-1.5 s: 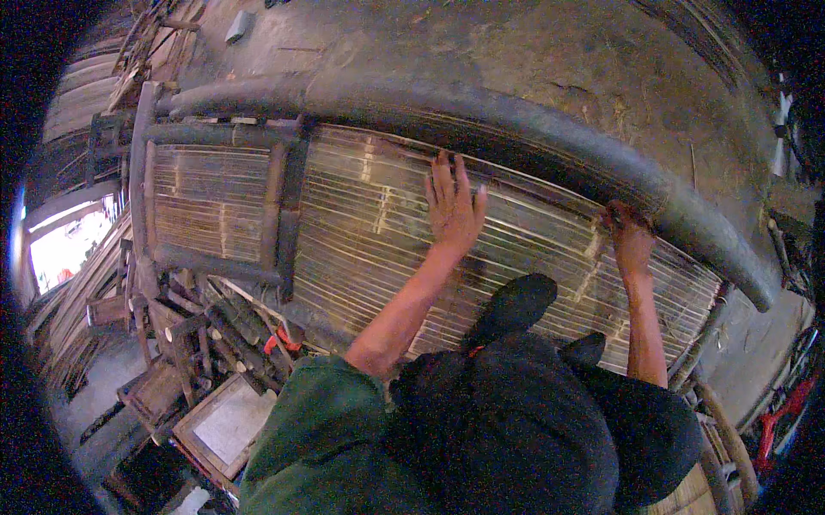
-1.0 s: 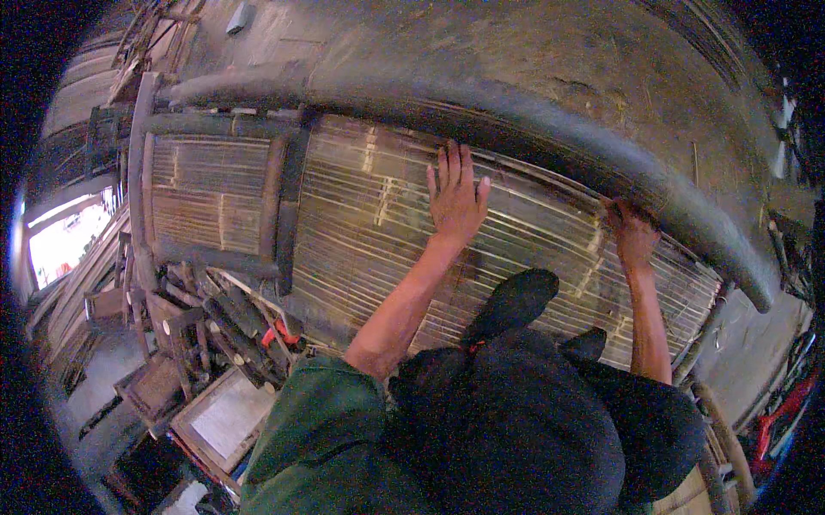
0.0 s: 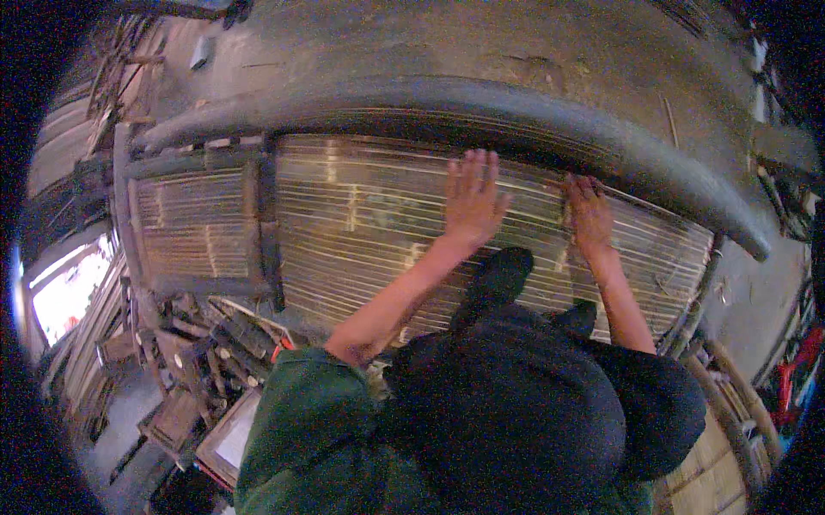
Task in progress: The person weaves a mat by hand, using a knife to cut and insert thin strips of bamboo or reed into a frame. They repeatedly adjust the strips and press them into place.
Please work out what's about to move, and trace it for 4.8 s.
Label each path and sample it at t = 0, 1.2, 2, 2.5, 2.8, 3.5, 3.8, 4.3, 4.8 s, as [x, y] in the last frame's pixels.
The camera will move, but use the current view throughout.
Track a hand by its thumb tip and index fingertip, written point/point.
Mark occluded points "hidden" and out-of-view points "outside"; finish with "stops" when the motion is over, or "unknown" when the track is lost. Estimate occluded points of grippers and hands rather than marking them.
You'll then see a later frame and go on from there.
long thin bamboo strip: [516, 160] [472, 150] [548, 204] [614, 201] [671, 275] [685, 306] [673, 313] [678, 324] [673, 319]
long dark knife: hidden hidden hidden [667, 369] [657, 341] [677, 322] [651, 299] [657, 306] [631, 307]
left hand: [502, 193]/[485, 155] [351, 160]/[337, 135] [323, 159]/[326, 142] [403, 211]/[412, 194] [594, 276]/[599, 268] [651, 306]/[651, 303] [640, 313]/[636, 309] [642, 321]/[636, 325] [638, 324]/[634, 318]
right hand: [577, 202]/[567, 176] [578, 193]/[576, 171] [594, 226]/[602, 219] [668, 313]/[687, 306] [626, 367]/[643, 368] [638, 349]/[654, 345] [622, 328]/[631, 329] [629, 336]/[638, 336] [620, 344]/[624, 345]

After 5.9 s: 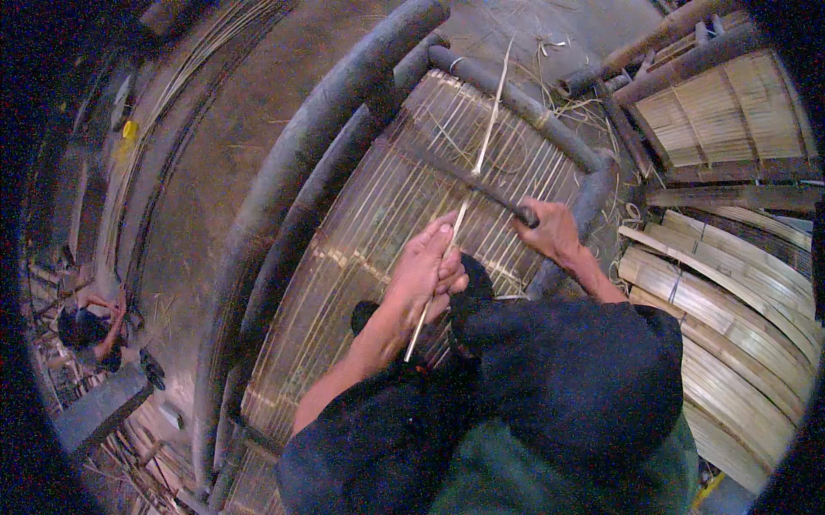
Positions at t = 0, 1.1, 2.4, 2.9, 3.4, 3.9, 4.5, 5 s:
long thin bamboo strip: [478, 167] [466, 161] [482, 169] [478, 167] [472, 135] [386, 197] [357, 219] [349, 219]
long dark knife: [477, 184] [495, 185] [503, 177] [513, 171] [504, 180] stops
left hand: [450, 228]/[461, 219] [434, 231]/[449, 222] [445, 244]/[453, 232] [432, 250]/[441, 236] [373, 281]/[378, 259] [328, 307]/[322, 300] [284, 402]/[287, 406] [269, 392]/[278, 400]
right hand: [520, 222]/[526, 214] [529, 228]/[534, 211] [544, 212]/[545, 198] [563, 196]/[571, 182] [527, 143]/[534, 128] [366, 183]/[355, 193] [366, 169]/[362, 180] [374, 165]/[369, 175]

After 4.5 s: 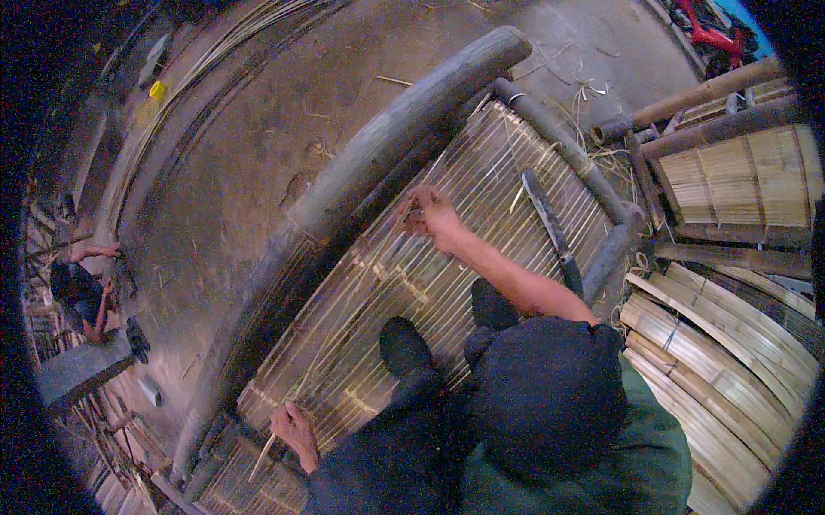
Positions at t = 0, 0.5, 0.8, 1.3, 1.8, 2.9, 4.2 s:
long thin bamboo strip: [397, 234] [392, 233] [366, 243] [327, 300] [344, 307] [333, 280] [396, 205]
left hand: [289, 405]/[291, 409] [278, 395]/[284, 403] [290, 381]/[292, 387] [298, 327]/[302, 337] [315, 331]/[318, 332] [321, 328]/[289, 327] [357, 287]/[334, 268]
right hand: [417, 187]/[409, 197] [424, 184]/[416, 193] [432, 167]/[423, 169] [438, 169]/[427, 179] [445, 183]/[436, 189] [406, 184]/[405, 193] [452, 160]/[450, 140]

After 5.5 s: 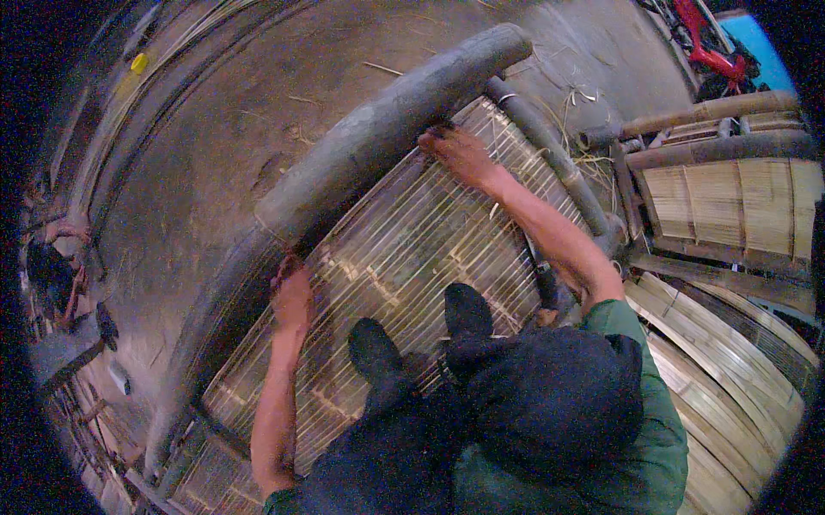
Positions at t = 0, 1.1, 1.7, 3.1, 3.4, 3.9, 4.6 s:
long thin bamboo strip: [361, 200] [352, 215] [371, 201] [296, 279] [301, 277] [365, 207] [362, 202]
left hand: [308, 266]/[304, 256] [317, 264]/[311, 255] [344, 268]/[320, 249] [349, 259]/[322, 248] [344, 259]/[334, 255] [292, 290]/[285, 291] [289, 273]/[275, 271]
right hand: [439, 153]/[429, 141] [441, 164]/[432, 147] [437, 167]/[431, 149] [444, 155]/[435, 137] [439, 162]/[434, 146] [411, 183]/[415, 165] [397, 180]/[403, 162]

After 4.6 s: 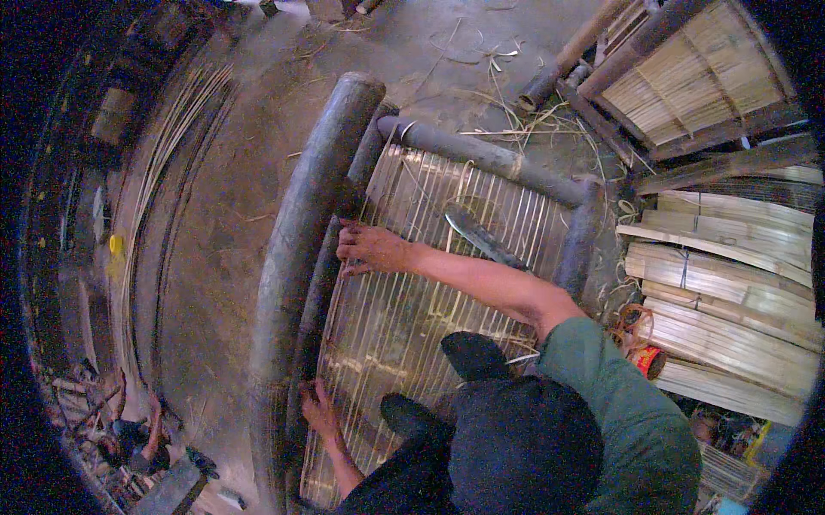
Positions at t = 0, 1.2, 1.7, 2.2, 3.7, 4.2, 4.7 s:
long thin bamboo strip: [331, 309] [331, 315] [332, 327] [332, 316] [330, 323] stops
left hand: [313, 387]/[304, 387] [325, 371]/[320, 368] [346, 375]/[320, 370] [346, 377]/[320, 371] [418, 293]/[411, 276] [438, 362]/[438, 330] [370, 289]/[339, 271]
right hand: [346, 276]/[342, 258] [360, 268]/[345, 247] [367, 264]/[350, 245] [371, 261]/[358, 245] [486, 253]/[480, 248] [394, 267]/[398, 274] [370, 173]/[380, 190]

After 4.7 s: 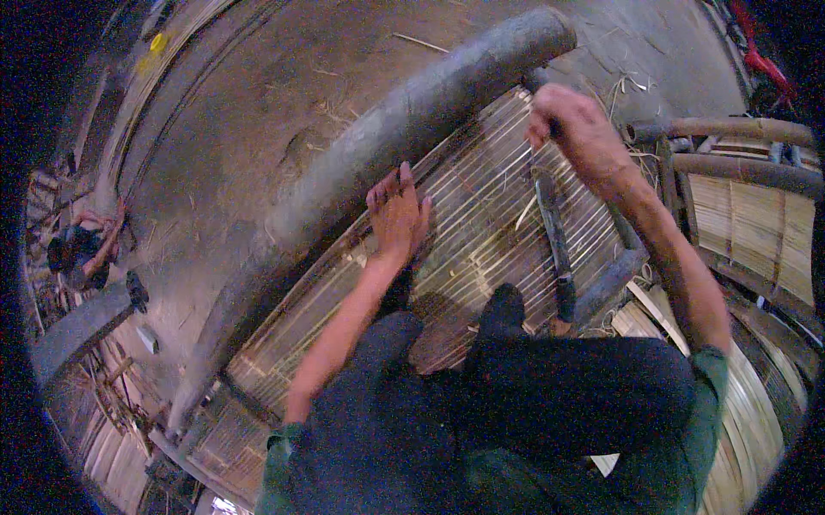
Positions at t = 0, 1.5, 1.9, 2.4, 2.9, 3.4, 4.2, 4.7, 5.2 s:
long thin bamboo strip: [367, 216] [367, 216] [367, 216] [367, 216] [367, 216] [367, 216] [396, 196] [414, 198] [406, 200]
left hand: [423, 203]/[404, 170] [431, 223]/[417, 181] [431, 234]/[429, 199] [397, 86]/[403, 105] [327, 151]/[332, 171] [302, 174]/[307, 194] [294, 185]/[298, 204] [297, 184]/[301, 203] [292, 188]/[295, 205]
right hand: [537, 109]/[526, 127] [467, 149]/[461, 142] [460, 148]/[452, 142] [453, 159]/[445, 153] [442, 167]/[443, 170] [467, 154]/[461, 135] [414, 219]/[402, 186] [430, 225]/[415, 193] [409, 210]/[411, 192]

